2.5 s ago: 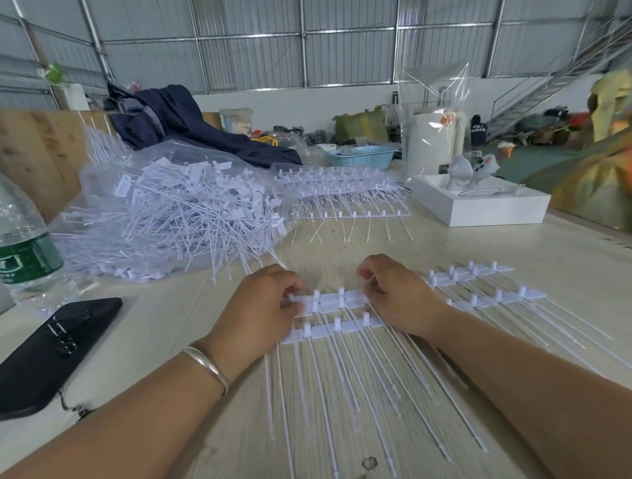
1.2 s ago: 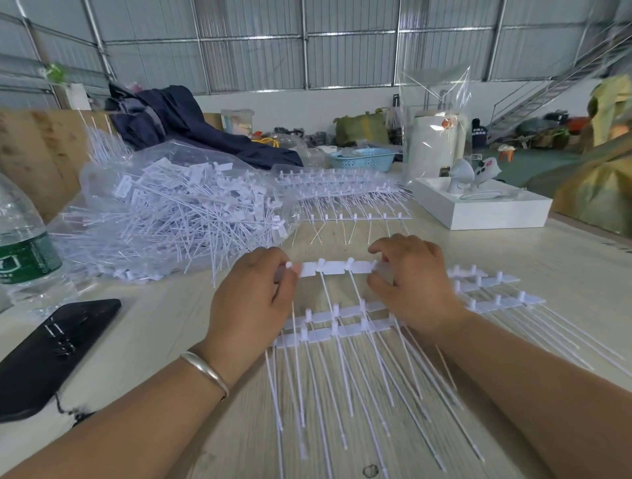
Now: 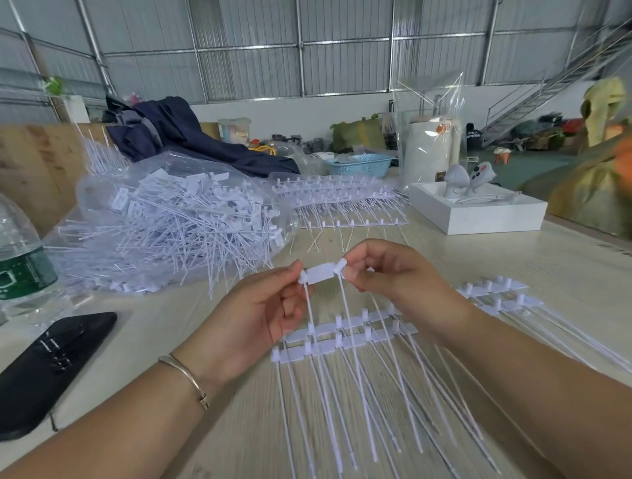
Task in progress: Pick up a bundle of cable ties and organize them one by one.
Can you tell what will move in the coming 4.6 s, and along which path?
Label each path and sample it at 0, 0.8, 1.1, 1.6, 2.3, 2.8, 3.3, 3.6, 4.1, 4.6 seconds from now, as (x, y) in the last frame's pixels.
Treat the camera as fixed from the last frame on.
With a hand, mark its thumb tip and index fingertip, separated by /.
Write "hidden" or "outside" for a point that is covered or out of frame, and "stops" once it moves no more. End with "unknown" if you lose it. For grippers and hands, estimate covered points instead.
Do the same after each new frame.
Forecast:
bunch of white cable ties: (334, 286) (329, 293) (333, 303) (329, 299) (332, 296) (335, 312) (340, 295) (333, 295) (328, 286) (325, 289)
left hand: (308, 268)/(316, 278) (321, 294)/(340, 291) (327, 300)/(338, 291) (322, 298)/(336, 291) (320, 286)/(322, 295) (318, 311)/(297, 309) (313, 289)/(286, 304) (335, 281)/(310, 298) (317, 274)/(302, 290) (330, 279)/(304, 287)
right hand: (341, 270)/(340, 270) (333, 284)/(333, 286) (331, 297)/(335, 301) (325, 281)/(339, 291) (337, 274)/(337, 276) (341, 295)/(338, 293) (367, 272)/(354, 271) (340, 281)/(338, 276) (338, 263)/(354, 279) (334, 273)/(350, 295)

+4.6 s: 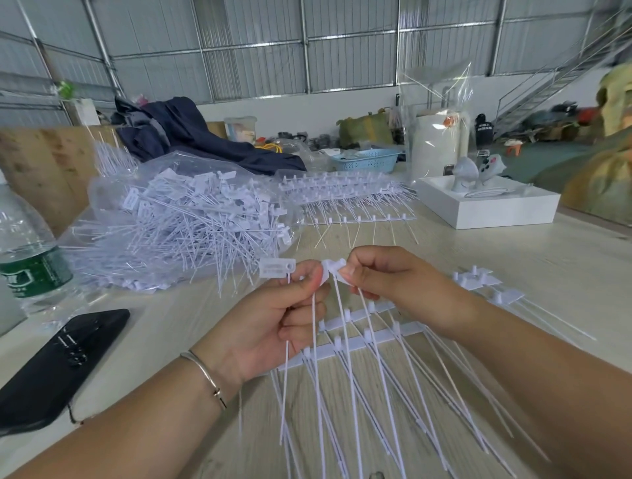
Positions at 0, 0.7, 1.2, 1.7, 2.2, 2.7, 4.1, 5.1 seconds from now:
bunch of white cable ties: (331, 284) (333, 276) (332, 282) (339, 291) (343, 271) (333, 287) (328, 283) (334, 275)
left hand: (335, 274)/(309, 282) (331, 255)/(324, 283) (327, 267)/(324, 293) (334, 292)/(325, 297) (329, 272)/(302, 290) (315, 264)/(299, 287) (340, 274)/(361, 310) (319, 257)/(325, 276)
right hand: (340, 268)/(356, 290) (344, 248)/(366, 270) (346, 261)/(346, 264) (351, 271)/(345, 267) (377, 264)/(355, 264) (350, 271)/(349, 268) (337, 276)/(338, 287) (371, 266)/(356, 259)

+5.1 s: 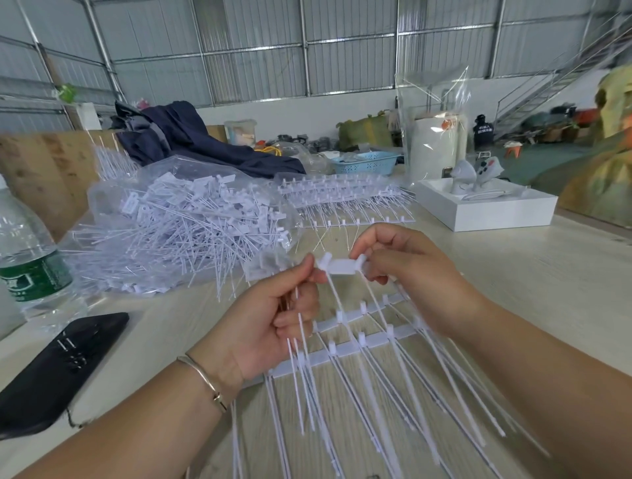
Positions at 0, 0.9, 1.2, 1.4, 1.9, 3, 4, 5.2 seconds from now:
bunch of white cable ties: (331, 278) (328, 281) (326, 289) (323, 295) (309, 281) (321, 281) stops
left hand: (316, 260)/(321, 279) (321, 269)/(316, 281) (331, 277)/(324, 299) (332, 276)/(343, 331) (329, 262)/(309, 289) (329, 274)/(306, 281) (330, 268)/(317, 284) (352, 292)/(322, 291)
right hand: (367, 269)/(352, 263) (341, 271)/(352, 271) (340, 286)/(355, 291) (334, 287)/(342, 292) (355, 257)/(361, 259) (338, 279)/(354, 287) (355, 266)/(361, 267) (354, 271)/(353, 265)

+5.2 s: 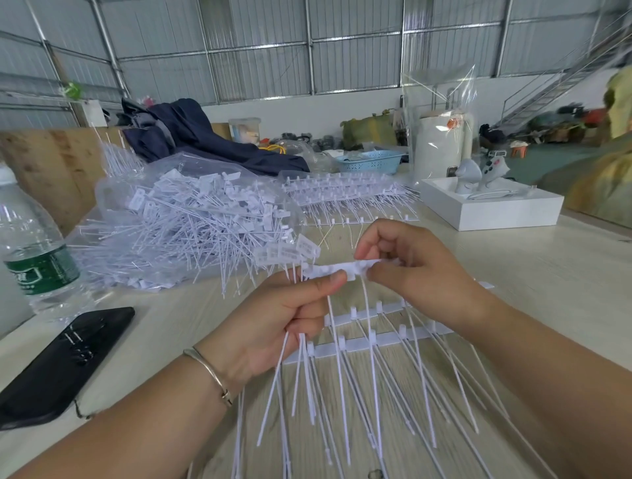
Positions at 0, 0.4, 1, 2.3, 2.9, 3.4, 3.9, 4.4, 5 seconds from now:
bunch of white cable ties: (324, 277) (322, 276) (325, 271) (322, 283) (320, 277) (321, 275) (312, 276) stops
left hand: (357, 289)/(327, 287) (331, 274)/(303, 283) (348, 260)/(343, 293) (329, 248)/(318, 278) (340, 278)/(309, 289) (347, 273)/(328, 288) (334, 257)/(310, 284) (344, 283)/(319, 293) (325, 257)/(322, 285)
right hand: (359, 268)/(358, 262) (350, 260)/(359, 261) (354, 268)/(360, 273) (346, 285)/(348, 271) (365, 269)/(359, 256) (358, 272)/(362, 271) (360, 255)/(370, 256) (363, 276)/(370, 271) (383, 270)/(374, 264)

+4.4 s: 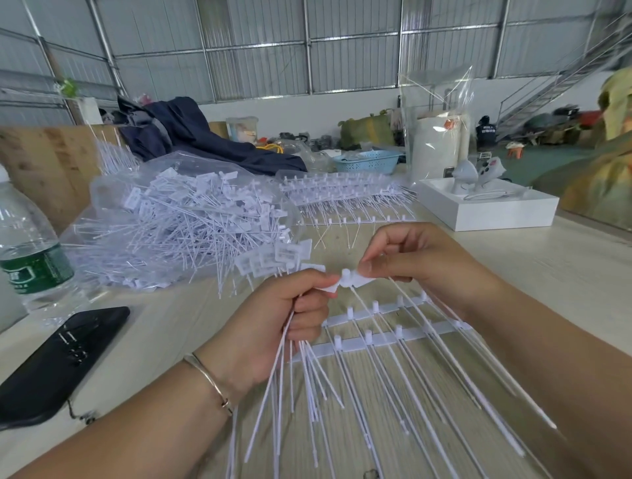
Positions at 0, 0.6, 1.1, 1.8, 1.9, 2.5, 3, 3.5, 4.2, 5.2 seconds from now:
bunch of white cable ties: (308, 284) (309, 281) (307, 282) (315, 285) (307, 281) (301, 284) (295, 280) (303, 285) (310, 288) (291, 280)
left hand: (340, 283)/(315, 293) (322, 257)/(318, 285) (336, 276)/(322, 286) (343, 261)/(361, 303) (341, 256)/(340, 286) (338, 285)/(333, 293) (340, 309)/(311, 298) (359, 296)/(332, 292) (355, 292)/(356, 294) (329, 277)/(304, 284)
right hand: (359, 276)/(366, 271) (378, 270)/(370, 264) (358, 276)/(360, 273) (346, 274)/(346, 274) (351, 268)/(351, 266) (362, 273)/(356, 269) (395, 262)/(392, 261) (363, 271)/(360, 264) (340, 293)/(337, 293) (370, 261)/(361, 258)

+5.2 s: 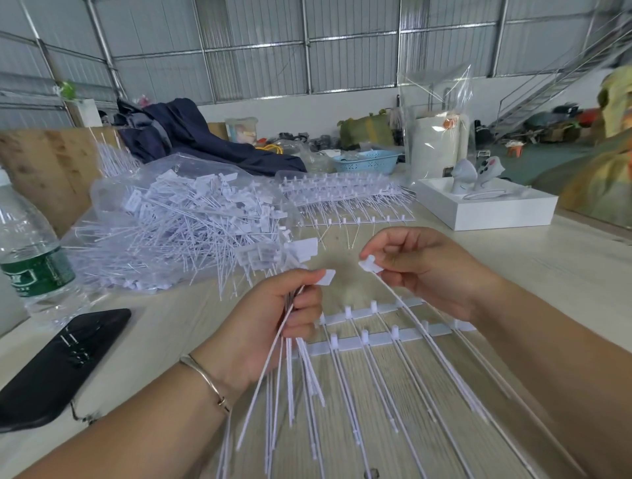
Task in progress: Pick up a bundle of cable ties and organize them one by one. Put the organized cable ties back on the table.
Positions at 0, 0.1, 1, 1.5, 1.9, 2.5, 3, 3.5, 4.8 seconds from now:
bunch of white cable ties: (291, 281) (291, 281) (251, 280) (287, 249) (269, 239) (191, 190) hidden hidden hidden
clear plastic bag of cable ties: (183, 226) (183, 226) (183, 226) (183, 226) (183, 226) (183, 226) (181, 216) (182, 210) (188, 210)
left hand: (329, 278)/(304, 285) (337, 288)/(305, 291) (257, 210)/(257, 267) (332, 268)/(346, 272) (287, 254)/(311, 265) (181, 204)/(189, 201) (191, 224)/(201, 226) (215, 200)/(218, 200) (169, 170)/(165, 177)
right hand: (370, 262)/(361, 259) (373, 256)/(363, 249) (292, 343)/(285, 300) (326, 297)/(317, 309) (306, 313)/(299, 306) (321, 223)/(320, 207) (284, 224)/(283, 225) (258, 172)/(248, 173) (270, 198)/(272, 176)

